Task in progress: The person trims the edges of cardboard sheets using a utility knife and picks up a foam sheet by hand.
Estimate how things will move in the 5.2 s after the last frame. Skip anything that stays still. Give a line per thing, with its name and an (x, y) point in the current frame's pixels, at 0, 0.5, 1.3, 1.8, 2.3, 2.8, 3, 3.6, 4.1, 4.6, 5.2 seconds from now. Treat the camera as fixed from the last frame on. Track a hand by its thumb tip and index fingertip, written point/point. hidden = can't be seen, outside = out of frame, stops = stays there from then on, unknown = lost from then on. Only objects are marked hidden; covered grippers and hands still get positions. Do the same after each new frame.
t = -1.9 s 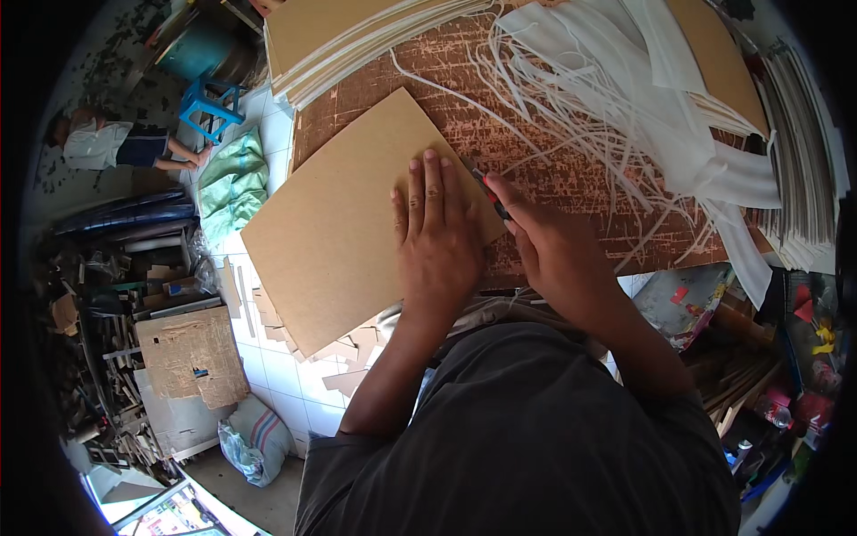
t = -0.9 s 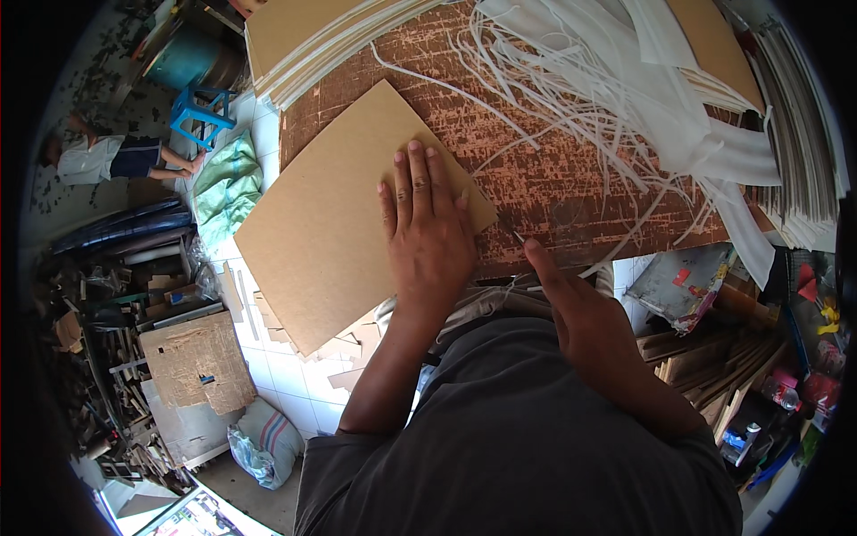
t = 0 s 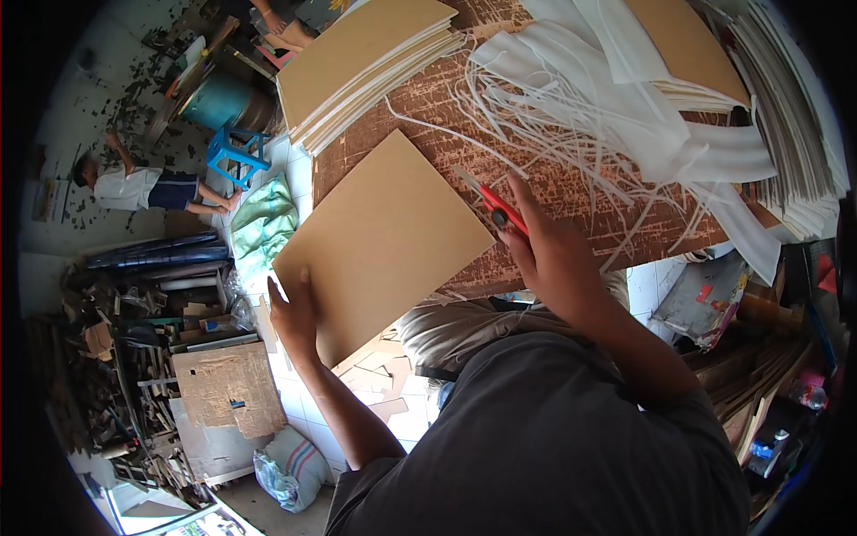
red utility knife: (498, 209) (479, 197) (500, 163) (632, 104) (580, 142) (578, 162) (580, 168) (590, 179) (575, 174) (582, 172) (628, 181)
foam-backed cardboard sheet: (380, 244) (380, 240) (361, 241) (349, 252) (386, 261) (405, 244) (406, 246) (406, 246) (408, 241) (356, 245) (357, 265)
left hand: (303, 273)/(272, 274) (294, 279)/(300, 290) (273, 305)/(272, 294) (306, 339)/(297, 318) (381, 364)/(387, 341) (422, 346)/(463, 333) (454, 354)/(490, 342) (332, 307)/(341, 315) (379, 308)/(386, 316) (306, 329)/(300, 314) (276, 180)/(266, 204)
right hand: (510, 236)/(506, 185) (489, 218)/(504, 208) (511, 193)/(526, 181) (621, 121)/(625, 103) (574, 164)/(583, 125) (574, 184)/(582, 139) (572, 193)/(584, 141) (585, 194)/(589, 146) (572, 191)/(571, 147) (581, 188)/(582, 142) (622, 199)/(630, 155)

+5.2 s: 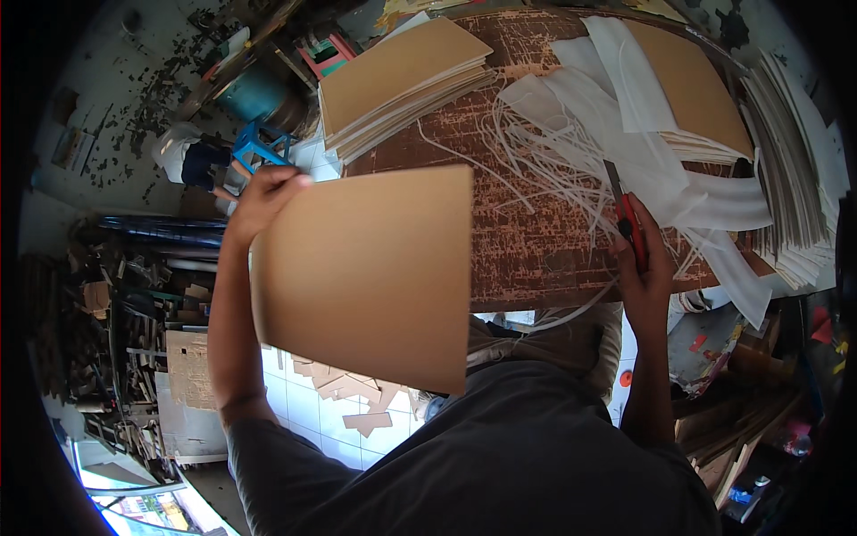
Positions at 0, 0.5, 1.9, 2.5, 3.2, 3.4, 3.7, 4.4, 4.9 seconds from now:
red utility knife: (628, 222) (616, 240) (405, 156) (400, 158) (439, 186) (464, 202) (463, 199) (446, 191) (451, 193)
foam-backed cardboard sheet: (368, 271) (411, 270) (417, 265) (417, 264) (416, 267) (415, 268) stops
left hand: (307, 178)/(293, 199) (411, 188)/(396, 178) (419, 210)/(386, 180) (428, 212)/(386, 180) (430, 212)/(385, 180) (429, 213)/(384, 181) (433, 214)/(386, 183) (458, 232)/(418, 194) (460, 234)/(417, 195)
right hand: (621, 238)/(633, 199) (611, 258)/(621, 216) (405, 162)/(396, 149) (404, 160)/(385, 149) (455, 193)/(435, 176) (480, 214)/(460, 194) (479, 210)/(456, 188) (461, 198)/(442, 177) (465, 200)/(449, 180)

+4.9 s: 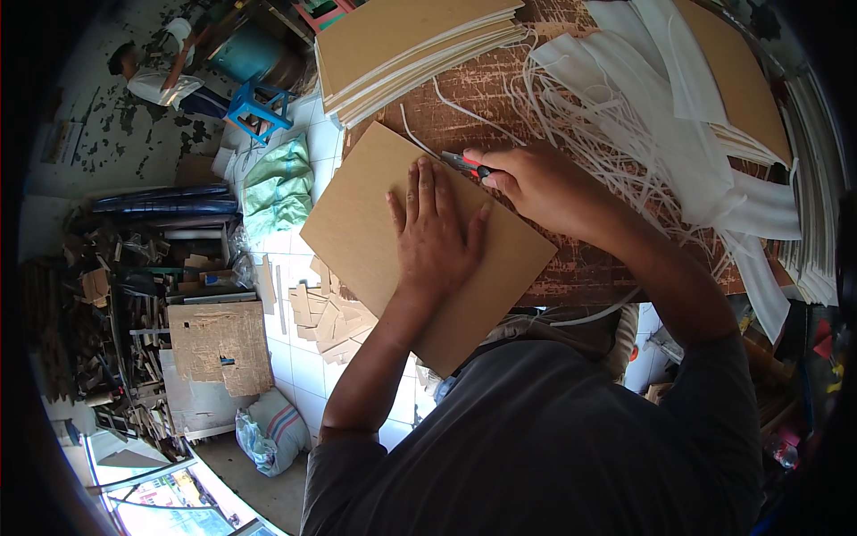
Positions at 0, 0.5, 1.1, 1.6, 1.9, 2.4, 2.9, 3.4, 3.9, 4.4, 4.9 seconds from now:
red utility knife: (474, 167) (479, 176) (523, 208) (534, 217) (541, 227) (564, 247) (570, 250) (578, 260) (570, 247) (554, 239) (567, 245)
right hand: (491, 176)/(472, 151) (502, 189)/(479, 166) (544, 226)/(523, 194) (557, 236)/(535, 204) (567, 246)/(544, 213) (590, 268)/(566, 232) (594, 270)/(569, 233) (610, 282)/(580, 246) (600, 273)/(569, 230) (581, 258)/(553, 213) (593, 265)/(565, 224)

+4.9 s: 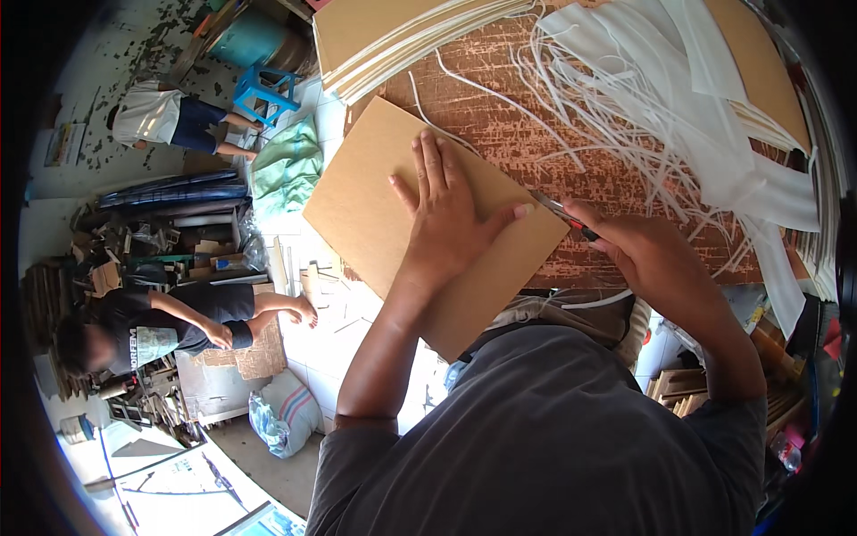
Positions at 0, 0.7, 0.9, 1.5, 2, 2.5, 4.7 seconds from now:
red utility knife: (573, 221) (623, 261) (628, 191) (510, 171) (515, 173) (614, 114) (605, 135)
foam-backed cardboard sheet: (431, 225) (426, 227) (422, 228) (423, 226) (423, 224) (424, 223) (417, 166)
left hand: (519, 212)/(437, 144) (514, 212)/(425, 143) (493, 201)/(421, 142) (479, 211)/(431, 156) (477, 211)/(431, 156) (407, 204)/(357, 169) (312, 234)/(308, 205)
right hand: (602, 244)/(571, 199) (652, 283)/(619, 244) (652, 221)/(631, 166) (531, 186)/(502, 150) (543, 185)/(509, 154) (623, 154)/(594, 117) (547, 250)/(531, 177)

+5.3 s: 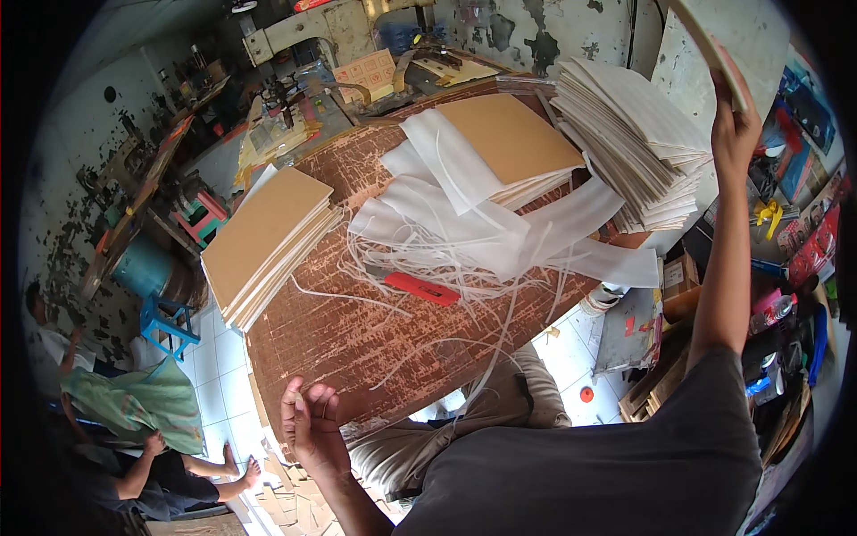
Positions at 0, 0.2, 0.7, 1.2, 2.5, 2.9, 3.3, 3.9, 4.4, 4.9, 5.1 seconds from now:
red utility knife: (415, 285) (415, 285) (415, 285) (415, 285) (428, 293) (423, 317) (420, 268) (489, 204) (522, 234) (492, 253) (491, 262)
foam-backed cardboard sheet: (707, 51) (639, 57) (637, 98) (628, 105) stops
foam-backed cardboard sheet: (262, 233) (262, 233) (262, 233) (262, 233) (262, 233) (262, 233) (262, 233) (260, 230) (263, 234) (245, 289) (240, 287)
left hand: (295, 402)/(292, 378) (310, 396)/(313, 378) (306, 395)/(308, 380) (318, 405)/(316, 391) (376, 390)/(369, 390) (379, 394)/(370, 393) (371, 392)/(361, 388) (222, 299)/(236, 306) (233, 305)/(240, 311) (204, 365)/(214, 355) (201, 361)/(205, 352)
right hand: (718, 76)/(716, 51) (675, 119)/(666, 88) (641, 128)/(639, 110) (610, 135)/(603, 126) (439, 315)/(437, 318) (452, 339)/(453, 314) (446, 284)/(446, 267) (485, 239)/(482, 217) (520, 269)/(516, 241) (494, 289)/(490, 271) (494, 298)/(488, 281)

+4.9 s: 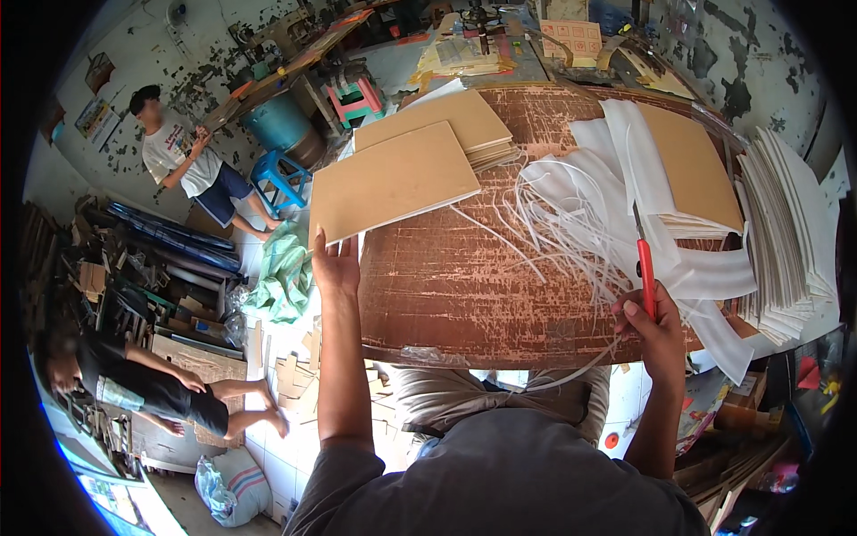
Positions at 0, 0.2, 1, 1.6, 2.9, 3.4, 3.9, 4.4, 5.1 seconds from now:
red utility knife: (645, 268) (640, 275) (675, 257) (543, 257) (465, 243) (479, 266) (494, 290) (509, 314) (524, 344)
foam-backed cardboard sheet: (392, 180) (387, 175) (394, 289) (396, 297) (391, 305) (394, 304) stops
left hand: (312, 229)/(326, 225) (309, 225)/(317, 218) (394, 200)/(393, 208) (448, 268)/(433, 235) (453, 272)/(438, 238) (454, 272)/(436, 239) (456, 273)/(434, 239) stops
right hand: (629, 300)/(631, 282) (625, 308)/(625, 290) (670, 288)/(649, 294) (553, 280)/(552, 248) (476, 252)/(458, 225) (492, 280)/(475, 251) (509, 307)/(494, 278) (525, 338)/(510, 304) (545, 382)/(534, 338)

